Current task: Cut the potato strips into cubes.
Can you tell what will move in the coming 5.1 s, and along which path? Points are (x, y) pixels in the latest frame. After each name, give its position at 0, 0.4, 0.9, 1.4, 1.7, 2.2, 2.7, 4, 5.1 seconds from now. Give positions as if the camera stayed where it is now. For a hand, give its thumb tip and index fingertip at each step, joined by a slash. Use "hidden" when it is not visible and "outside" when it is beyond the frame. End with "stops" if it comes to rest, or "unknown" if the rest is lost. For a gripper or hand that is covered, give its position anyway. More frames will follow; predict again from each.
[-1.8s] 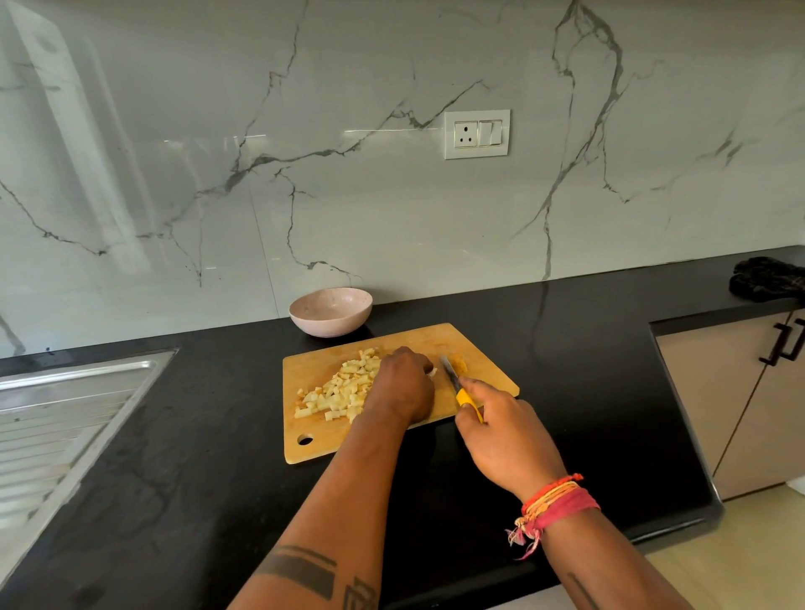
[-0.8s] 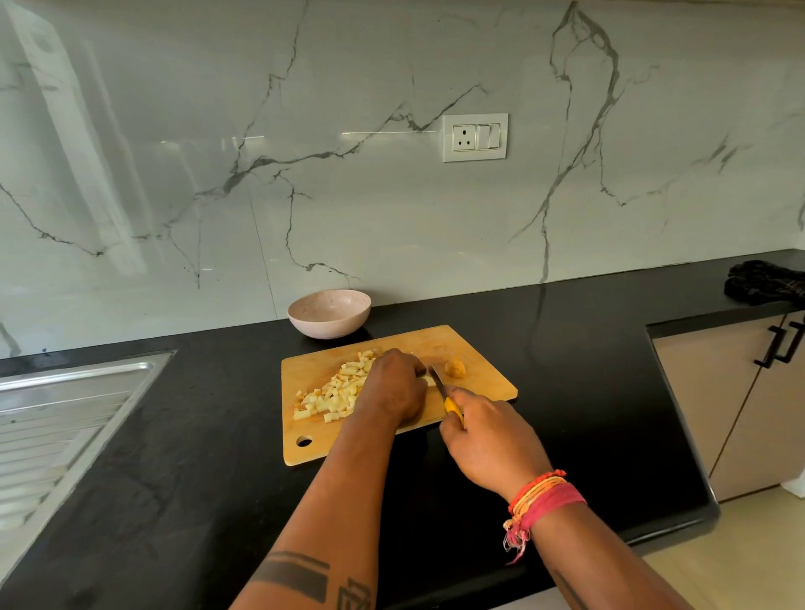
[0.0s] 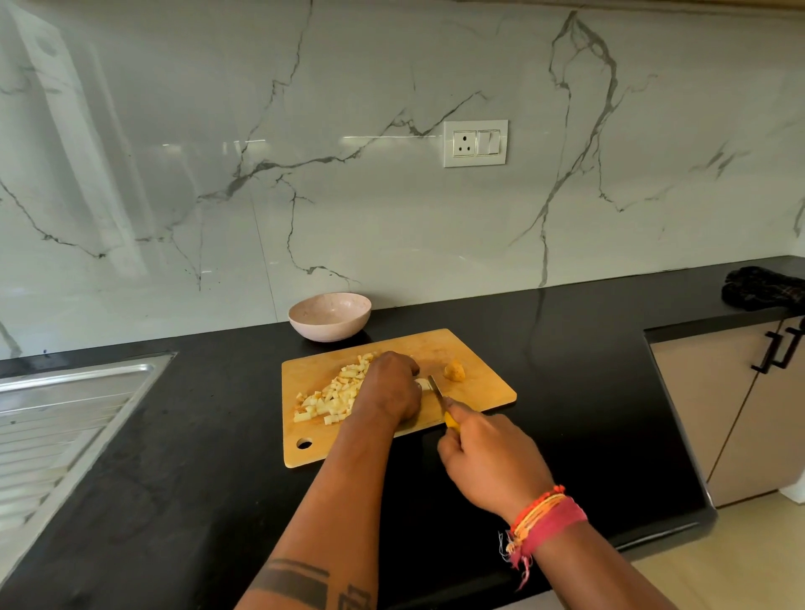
yellow-handled knife: (444, 409) (425, 393) (437, 404) (424, 401) (438, 415) (407, 405) (456, 373) (479, 378) (447, 393)
left hand: (412, 377)/(415, 364) (410, 376)/(412, 377) (402, 377)/(407, 368) (406, 378)/(406, 377) (401, 373)/(403, 369) (380, 363)/(396, 349) (420, 354)/(430, 344) (465, 372)/(449, 357) (435, 383)/(430, 365)
right hand: (443, 426)/(436, 387) (422, 407)/(420, 402) (436, 420)/(427, 383) (423, 418)/(416, 405) (444, 429)/(431, 396) (400, 411)/(402, 410) (452, 382)/(454, 357) (474, 376)/(477, 360) (444, 401)/(443, 374)

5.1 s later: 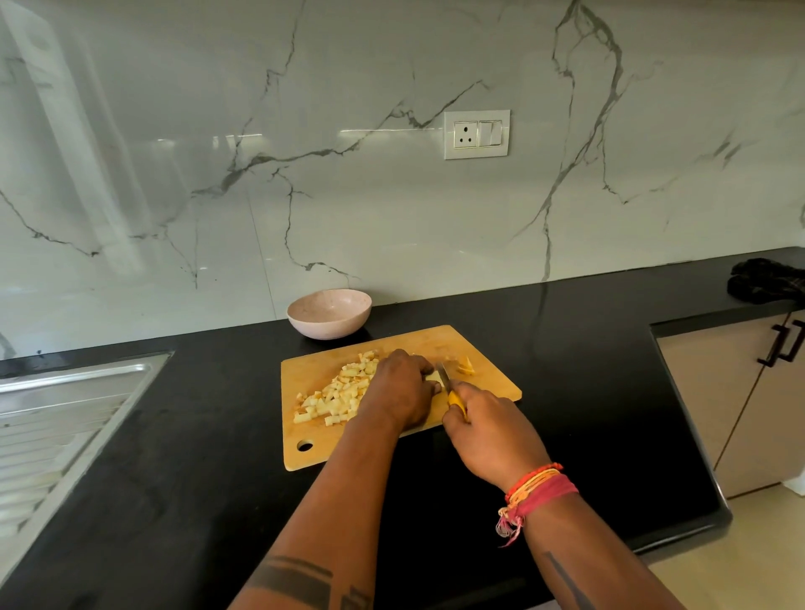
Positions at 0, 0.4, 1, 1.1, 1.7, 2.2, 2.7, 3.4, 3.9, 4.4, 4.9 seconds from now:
yellow-handled knife: (450, 392) (445, 395) (452, 414) (455, 417) (440, 394) (452, 420) (467, 395) (452, 397) (448, 398) (449, 406) (440, 395)
left hand: (438, 382)/(432, 363) (434, 380)/(433, 364) (435, 379)/(429, 364) (433, 379)/(427, 363) (423, 379)/(425, 370) (427, 378)/(425, 368) (431, 379)/(434, 362) (430, 379)/(431, 365) (425, 377)/(427, 364) stops
right hand: (448, 401)/(446, 373) (443, 403)/(437, 374) (451, 431)/(443, 390) (453, 431)/(446, 390) (436, 402)/(428, 380) (453, 438)/(443, 397) (468, 407)/(461, 377) (452, 407)/(444, 378) (446, 411)/(438, 380) (450, 435)/(443, 394) (437, 409)/(429, 383)

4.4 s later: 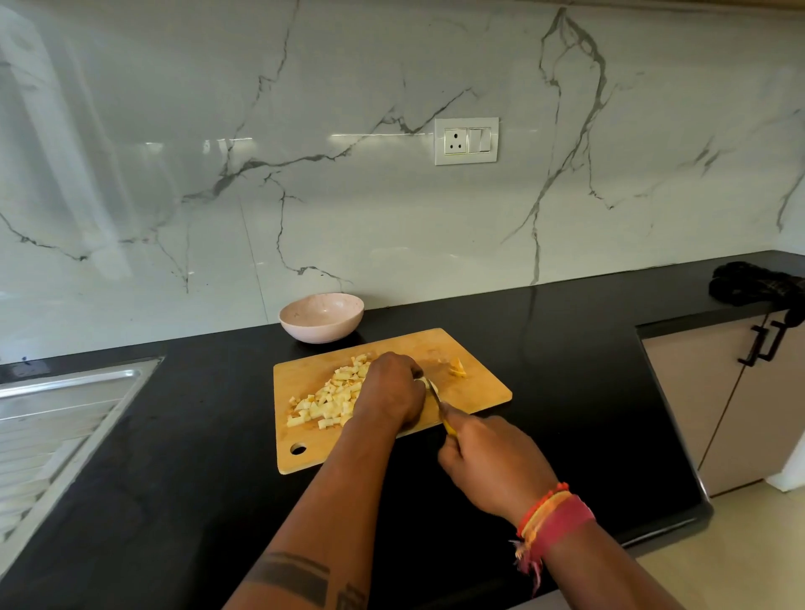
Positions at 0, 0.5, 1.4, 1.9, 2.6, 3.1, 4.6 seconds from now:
yellow-handled knife: (441, 407) (433, 396) (425, 394) (443, 409) (396, 399) (398, 404) (453, 386)
left hand: (416, 378)/(419, 367) (413, 379)/(416, 368) (406, 378)/(411, 374) (405, 376)/(406, 369) (375, 345)/(388, 336) (380, 349)/(392, 342) (429, 376)/(424, 366)
right hand: (443, 435)/(436, 396) (430, 410)/(422, 385) (422, 409)/(418, 398) (442, 425)/(431, 390) (396, 403)/(394, 387) (393, 412)/(393, 400) (452, 394)/(447, 368)

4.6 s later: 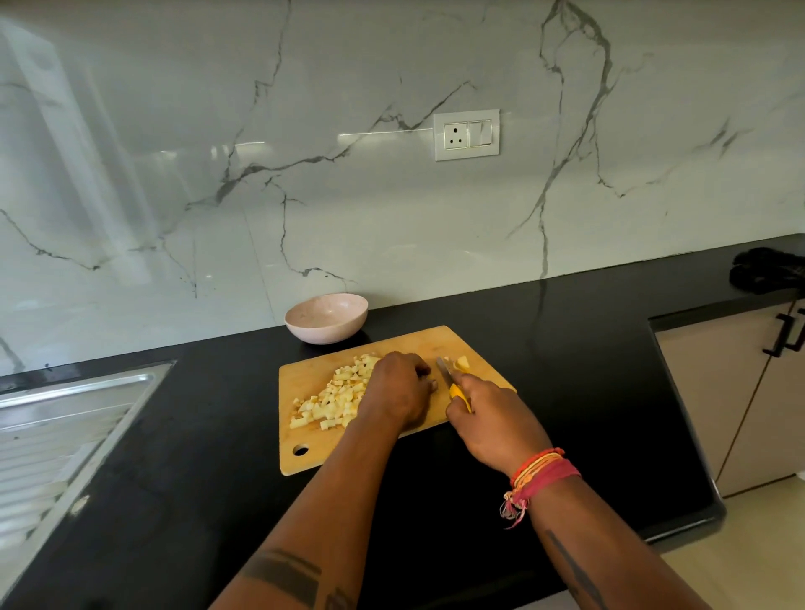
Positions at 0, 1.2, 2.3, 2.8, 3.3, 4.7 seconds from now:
yellow-handled knife: (453, 386) (440, 409) (456, 405) (437, 404) (453, 406) (481, 367)
left hand: (430, 376)/(426, 366) (419, 374)/(419, 372) (416, 378)/(422, 367) (415, 378)/(416, 377) (402, 362)/(407, 357) (459, 360)/(456, 349)
right hand: (451, 394)/(448, 367) (444, 432)/(433, 398) (455, 420)/(449, 385) (435, 421)/(424, 388) (454, 424)/(446, 387) (481, 374)/(476, 351)

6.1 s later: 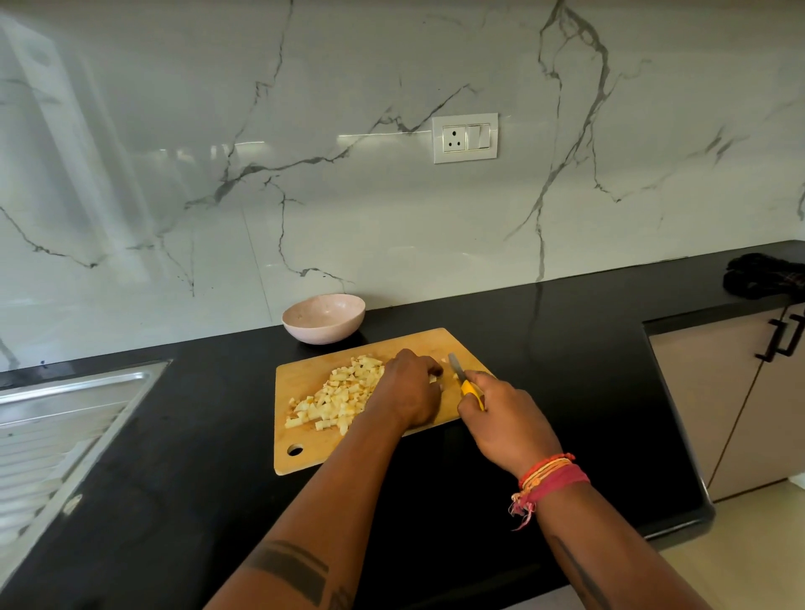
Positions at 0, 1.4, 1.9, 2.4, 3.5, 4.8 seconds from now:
yellow-handled knife: (464, 381) (444, 409) (438, 404) (441, 409) (433, 403) (455, 396)
stack of potato slices with skin: (436, 380) (421, 384) stops
left hand: (441, 381)/(438, 365) (422, 380)/(418, 366) (418, 382)/(422, 362) (419, 386)/(437, 374) (411, 377)/(415, 369) (429, 383)/(420, 365)
right hand: (463, 390)/(460, 365) (446, 422)/(434, 392) (439, 419)/(430, 387) (447, 427)/(434, 390) (437, 413)/(425, 385) (465, 408)/(455, 374)

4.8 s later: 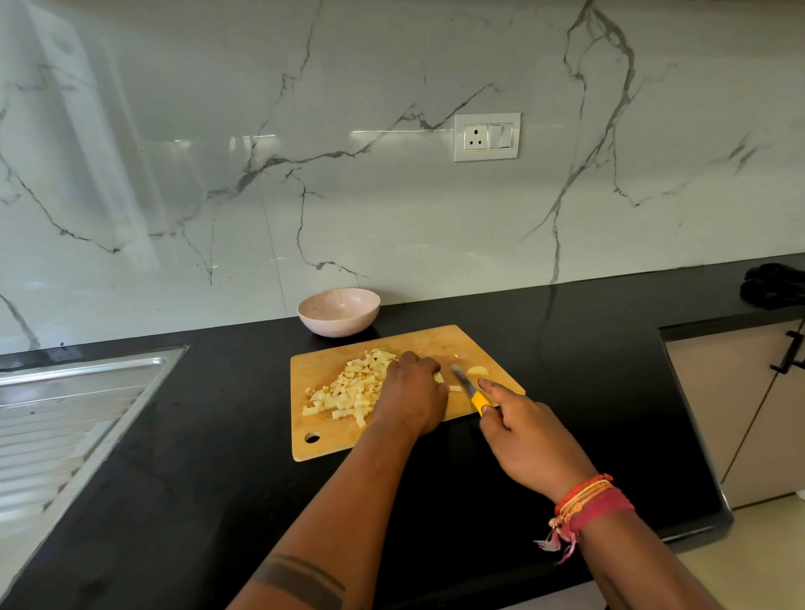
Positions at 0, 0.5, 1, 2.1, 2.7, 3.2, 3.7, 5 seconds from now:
yellow-handled knife: (473, 392) (475, 393) (465, 396) (445, 386) (450, 398) (449, 402) (442, 398) hidden
left hand: (445, 380)/(436, 362) (447, 371)/(430, 360) (432, 375)/(437, 362) (432, 371)/(431, 367) (422, 372)/(425, 362) (426, 371)/(426, 369) (414, 372)/(419, 366) (397, 354)/(409, 345)
right hand: (483, 404)/(473, 371) (481, 406)/(470, 376) (474, 407)/(460, 378) (448, 415)/(443, 383) (453, 418)/(446, 381) (451, 432)/(442, 403) (442, 414)/(434, 381) (411, 410)/(410, 402)

